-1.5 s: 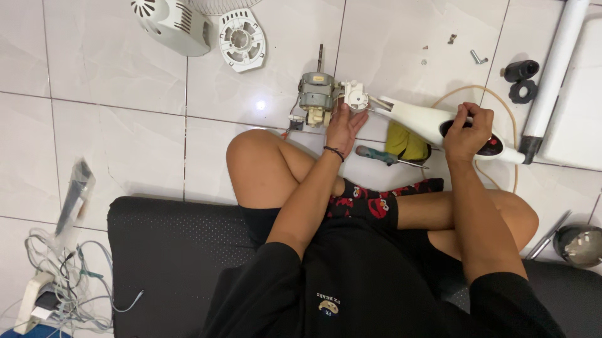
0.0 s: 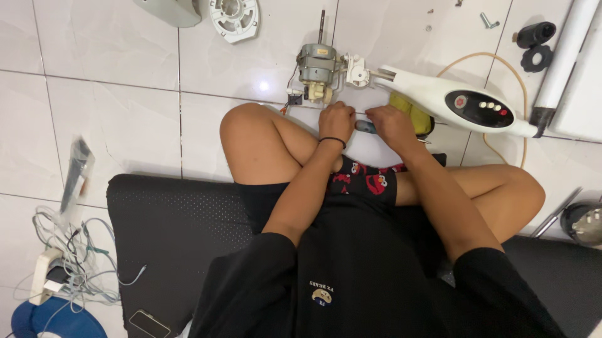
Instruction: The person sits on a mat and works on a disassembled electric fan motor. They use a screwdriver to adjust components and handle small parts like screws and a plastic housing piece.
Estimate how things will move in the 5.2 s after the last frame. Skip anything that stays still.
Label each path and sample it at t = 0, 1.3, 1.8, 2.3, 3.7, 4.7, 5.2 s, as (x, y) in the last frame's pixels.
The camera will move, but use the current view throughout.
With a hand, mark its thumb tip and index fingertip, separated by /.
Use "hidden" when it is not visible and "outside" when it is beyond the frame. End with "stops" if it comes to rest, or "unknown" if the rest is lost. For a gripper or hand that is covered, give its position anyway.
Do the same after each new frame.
grey electric fan motor: (317, 68) (317, 68) (321, 71) (323, 68) (322, 66) (313, 79) (322, 73)
teal-handled screwdriver: (371, 128) (371, 128) (371, 128) (371, 128) (368, 123) (448, 108) (407, 98)
white plastic neck joint housing: (357, 71) (357, 71) (357, 71) (353, 65) (361, 73) (342, 92) (374, 87)
white fan column with control panel: (451, 101) (451, 101) (451, 101) (451, 101) (451, 101) (465, 100) (472, 99)
left hand: (353, 114)/(351, 114) (353, 118)/(352, 112) (315, 49)/(276, 37) (333, 65)/(303, 46) (328, 76)/(319, 39) (313, 78)/(330, 56) (332, 97)/(334, 42)
right hand: (371, 117)/(368, 114) (364, 116)/(365, 113) (396, 99)/(399, 96) (361, 61)/(359, 42) (372, 135)/(368, 115) (473, 96)/(485, 88) (381, 107)/(398, 74)

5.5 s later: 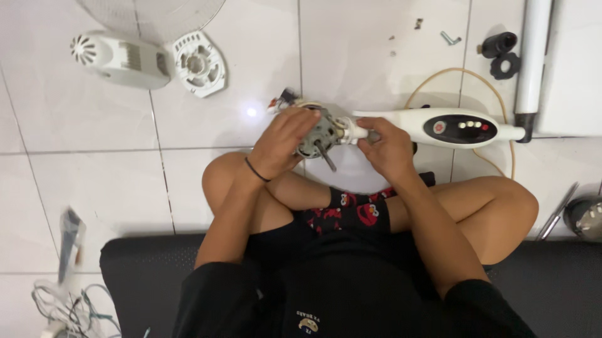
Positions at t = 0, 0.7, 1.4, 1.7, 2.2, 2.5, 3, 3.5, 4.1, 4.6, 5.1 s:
grey electric fan motor: (312, 132) (307, 137) (304, 138) (300, 129) (301, 123) stops
teal-handled screwdriver: (373, 137) (371, 148) (417, 144) (421, 151) (417, 142) (414, 137) (400, 146) (386, 132) stops
white plastic neck joint housing: (350, 131) (350, 132) (347, 123) (339, 113) (341, 109) (344, 108) stops
left hand: (301, 150)/(318, 115) (311, 150)/(323, 150) (310, 150)/(307, 123) (314, 149)/(293, 108) (298, 119)/(299, 114) (295, 110)/(300, 116) (297, 111)/(303, 111) (296, 112)/(303, 110) (300, 114)/(303, 110) (299, 114)/(302, 106) (299, 113)/(301, 105)
right hand: (357, 141)/(360, 121) (356, 142)/(362, 136) (398, 126)/(410, 119) (467, 115)/(458, 114) (460, 121)/(451, 131) (472, 120)/(448, 129) (447, 118)/(435, 132) (443, 108)/(426, 120) (447, 111)/(430, 123) (441, 111)/(423, 122) (441, 113)/(424, 124)

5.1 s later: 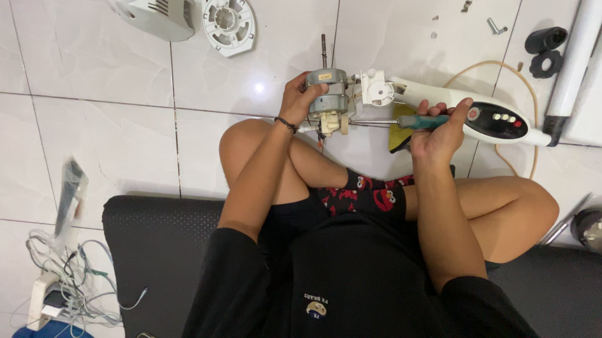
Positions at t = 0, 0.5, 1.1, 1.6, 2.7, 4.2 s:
right hand: (473, 103)/(451, 113) (463, 101)/(436, 116) (420, 134)/(421, 122) (457, 99)/(430, 117) (433, 113)/(430, 112) (453, 110)/(439, 110)

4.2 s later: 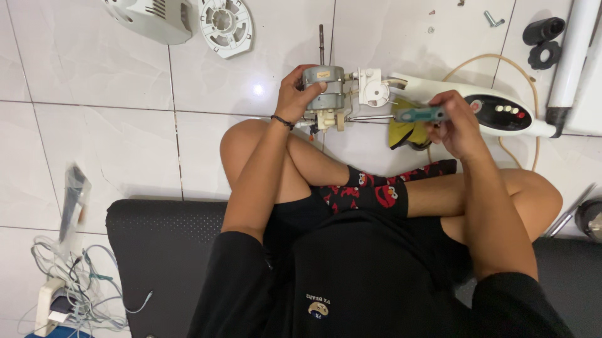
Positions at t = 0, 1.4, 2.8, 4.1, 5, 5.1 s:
teal-handled screwdriver: (403, 115) (403, 116) (415, 112) (395, 116) (396, 110) (396, 110)
white plastic neck joint housing: (373, 87) (371, 88) (365, 84) (358, 77) stops
right hand: (452, 106)/(439, 106) (430, 106)/(438, 98) (448, 118)/(456, 98) (418, 125)/(429, 114) (371, 72)/(365, 65) (370, 70)/(363, 61)

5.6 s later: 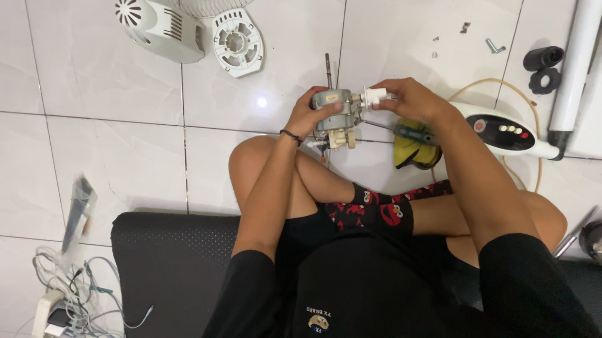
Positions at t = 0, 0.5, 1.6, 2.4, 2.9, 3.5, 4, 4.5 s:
grey electric fan motor: (334, 113) (332, 110) (349, 118) (347, 121) (349, 122) (358, 124) stops
white plastic neck joint housing: (374, 98) (373, 96) (385, 111) (383, 115) (386, 115) (390, 98) (394, 106) (392, 110)
left hand: (339, 106)/(332, 92) (336, 103)/(329, 91) (353, 143)/(349, 97) (355, 140)/(347, 104) (354, 144)/(348, 104) (349, 140)/(364, 115) (354, 135)/(372, 124) (359, 138)/(356, 95)
right hand: (377, 107)/(370, 94) (378, 104)/(370, 93) (376, 125)/(379, 103) (379, 128)/(377, 108) (381, 129)/(380, 108) (385, 125)/(382, 114) (391, 127)/(414, 93) (387, 124)/(391, 96)

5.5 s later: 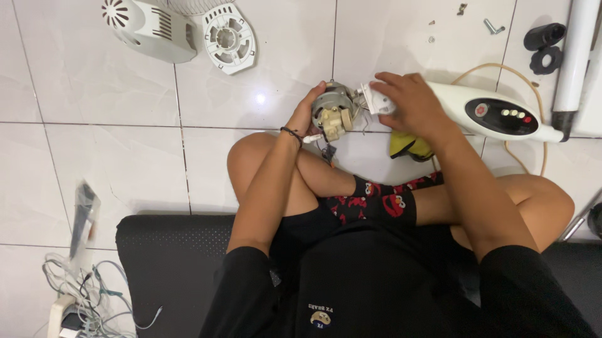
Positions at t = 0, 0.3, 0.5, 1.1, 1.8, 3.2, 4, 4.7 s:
grey electric fan motor: (333, 108) (338, 112) (339, 112) (348, 114) (349, 116) (348, 113) (342, 108) (364, 150)
white plastic neck joint housing: (378, 99) (384, 92) (383, 88) (394, 100) (402, 100) (396, 106) (380, 123) (407, 134)
left hand: (322, 82)/(341, 93) (330, 87)/(343, 98) (331, 88)/(346, 97) (340, 87)/(353, 95) (348, 106)/(340, 106) (355, 141)/(345, 84) (347, 121)/(339, 88) (357, 172)/(365, 129)
right hand: (384, 119)/(372, 86) (388, 104)/(383, 88) (386, 98)/(384, 93) (386, 112)/(381, 91) (396, 109)/(390, 93) (402, 111)/(400, 96) (388, 137)/(383, 122) (411, 142)/(405, 124)

